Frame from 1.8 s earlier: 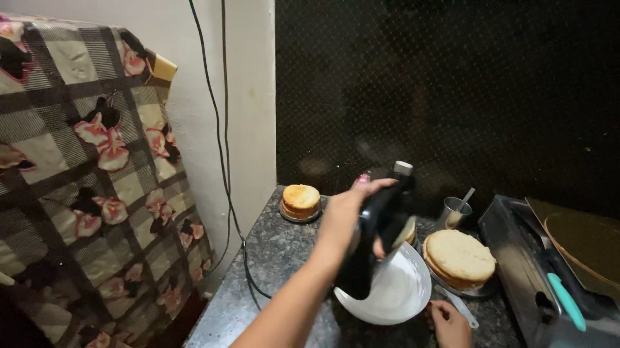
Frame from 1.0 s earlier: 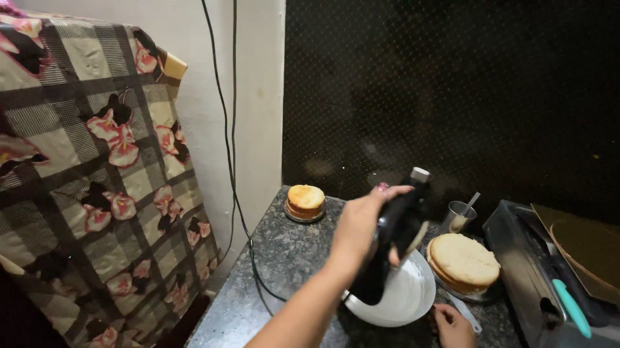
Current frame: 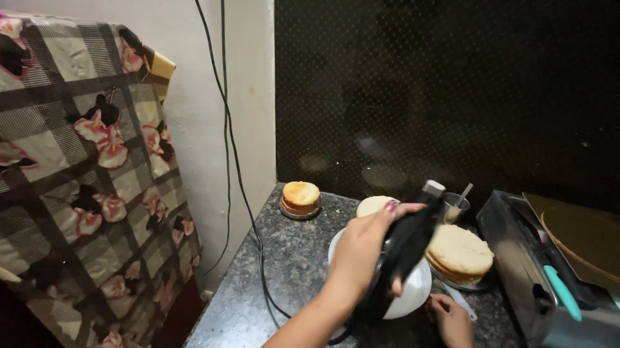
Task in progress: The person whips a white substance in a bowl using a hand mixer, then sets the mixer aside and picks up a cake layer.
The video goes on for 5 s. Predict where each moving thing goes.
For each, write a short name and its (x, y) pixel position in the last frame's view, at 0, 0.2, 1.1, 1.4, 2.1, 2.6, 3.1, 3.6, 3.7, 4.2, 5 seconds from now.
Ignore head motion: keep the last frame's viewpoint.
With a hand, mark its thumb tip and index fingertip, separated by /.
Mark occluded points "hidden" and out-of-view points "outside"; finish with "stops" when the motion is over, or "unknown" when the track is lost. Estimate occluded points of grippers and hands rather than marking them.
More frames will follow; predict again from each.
black electric hand mixer: (399, 256) (380, 245) (431, 242) (441, 258) (443, 258) (436, 254) (432, 257) (457, 272) (466, 272) (457, 258) (459, 262)
mixing bowl of white cream: (380, 272) (380, 272) (380, 272) (380, 272) (389, 255) (358, 232) (335, 226) (343, 234) (346, 237) (361, 250) (361, 246)
left hand: (386, 205)/(422, 215) (363, 193)/(399, 199) (393, 169)/(399, 188) (340, 222)/(341, 223) (342, 238)/(343, 240) (342, 238)/(347, 237) (341, 238)/(347, 236) (349, 236)/(352, 233) (356, 231)/(357, 230) (352, 255)/(354, 254) (368, 227)/(363, 226)
right hand: (432, 299)/(428, 298) (444, 289)/(433, 289) (438, 182)/(426, 220) (434, 204)/(441, 236) (434, 214)/(456, 251) (424, 212)/(451, 252) (421, 220)/(456, 259) (445, 231)/(467, 266) (461, 234)/(482, 264) (452, 219)/(475, 250) (468, 238)/(473, 252)

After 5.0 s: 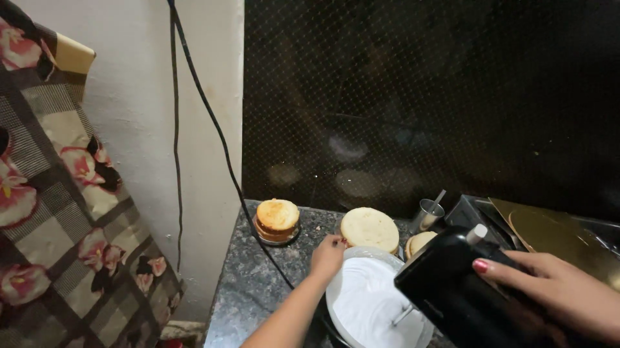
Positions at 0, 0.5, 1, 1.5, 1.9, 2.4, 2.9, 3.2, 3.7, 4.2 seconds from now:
black electric hand mixer: (470, 290) (454, 281) (452, 286) (477, 305) (459, 291) (441, 273) (464, 288) (468, 290) (446, 281) (456, 288)
left hand: (347, 241)/(339, 239) (342, 250)/(338, 249) (341, 251)/(337, 250) (341, 251)/(339, 257) (341, 256)/(345, 249) (342, 258)/(347, 247) (342, 256)/(346, 248) (341, 259)/(343, 251) stops
right hand: (481, 263)/(481, 275) (450, 240)/(475, 278) (447, 245)/(468, 280) (478, 265)/(509, 310) (455, 252)/(480, 291) (436, 238)/(460, 274) (466, 251)/(491, 291) (473, 255)/(496, 296) (442, 244)/(465, 279) (461, 253)/(480, 289)

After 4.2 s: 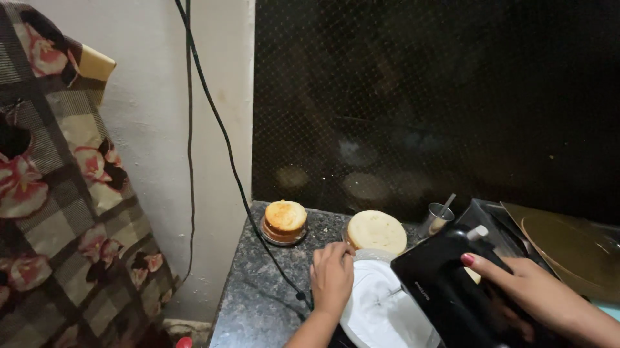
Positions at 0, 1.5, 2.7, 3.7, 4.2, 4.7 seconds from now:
black electric hand mixer: (465, 292) (473, 295) (463, 293) (472, 297) (482, 297) (494, 304)
left hand: (349, 256)/(351, 256) (343, 253)/(336, 250) (337, 255)/(332, 241) (344, 254)/(334, 243) stops
right hand: (470, 256)/(489, 293) (470, 257)/(493, 295) (460, 254)/(487, 291) (463, 261)/(498, 298) (475, 263)/(489, 283) (485, 262)/(505, 289)

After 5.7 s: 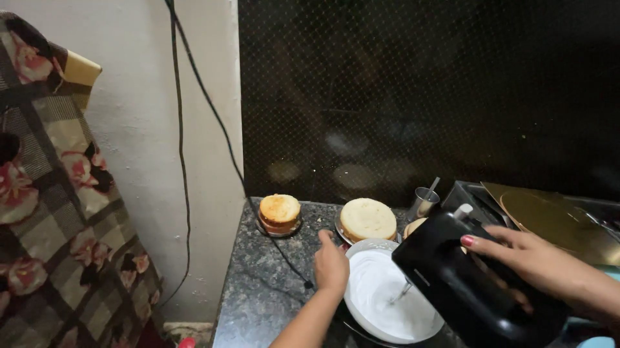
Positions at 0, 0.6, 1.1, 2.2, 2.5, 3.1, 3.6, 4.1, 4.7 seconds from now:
black electric hand mixer: (475, 278) (462, 268) (466, 271) (406, 249) (449, 269) (465, 283) (407, 261) (445, 250) (480, 299)
left hand: (341, 245)/(329, 234) (429, 229)/(413, 212) (497, 267)/(472, 225) (400, 227)/(410, 203) (445, 255)/(450, 219) (455, 275)/(457, 235) (395, 232)/(397, 196) (441, 226)/(443, 193) (478, 280)/(471, 231)
right hand: (466, 243)/(479, 261) (449, 222)/(448, 219) (475, 222)/(462, 205) (422, 255)/(401, 265) (410, 263)/(393, 271) (409, 271)/(394, 273) (413, 268)/(398, 278) (416, 269)/(398, 281) (416, 266)/(400, 277)

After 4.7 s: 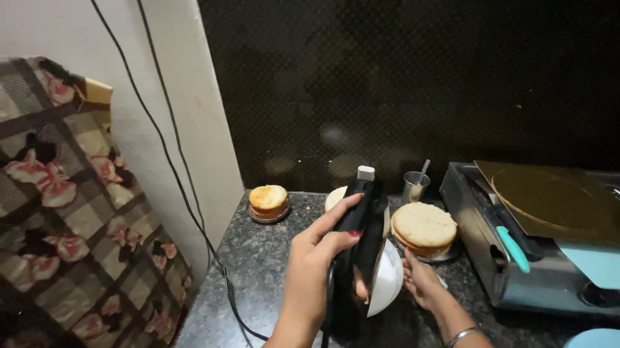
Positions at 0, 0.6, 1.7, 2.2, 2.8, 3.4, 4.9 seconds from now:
black electric hand mixer: (356, 256) (314, 245) (339, 246) (335, 224) (321, 228) (337, 242) (346, 238)
left hand: (348, 239)/(362, 204) (301, 220)/(319, 189) (336, 229)/(351, 195) (330, 200)/(344, 176) (310, 205)/(328, 183) (330, 223)/(349, 197) (343, 216)/(363, 196)
right hand: (407, 251)/(394, 262) (407, 248)/(394, 259) (398, 250)/(389, 256) (393, 259)/(383, 260) (392, 261)/(385, 261) (393, 260)/(386, 261) (383, 257)/(384, 270)

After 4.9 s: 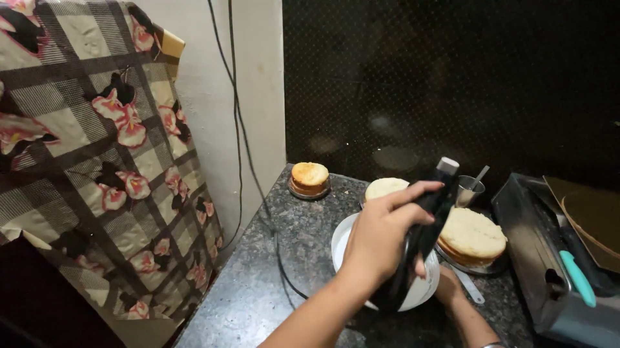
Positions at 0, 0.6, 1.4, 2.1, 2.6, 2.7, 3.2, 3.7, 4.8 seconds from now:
black electric hand mixer: (418, 240) (397, 224) (448, 250) (433, 251) (422, 242) (416, 241) (401, 235) (431, 249) (413, 239)
mixing bowl of white cream: (386, 262) (386, 262) (377, 266) (371, 264) (363, 257) (361, 258) (356, 256) stops
left hand: (423, 215)/(446, 198) (406, 197)/(418, 190) (335, 216)/(339, 212) (325, 223)/(329, 219) (314, 220)/(317, 219) (312, 223)/(317, 217) (311, 222)/(316, 214) (308, 225)/(314, 214) (306, 229)/(312, 214)
right hand: (417, 262)/(415, 276) (473, 178)/(454, 184) (448, 192)/(464, 233) (426, 207)/(450, 239) (404, 191)/(434, 229) (399, 190)/(423, 225) (378, 182)/(407, 218) (416, 199)/(445, 239) (394, 192)/(422, 225)

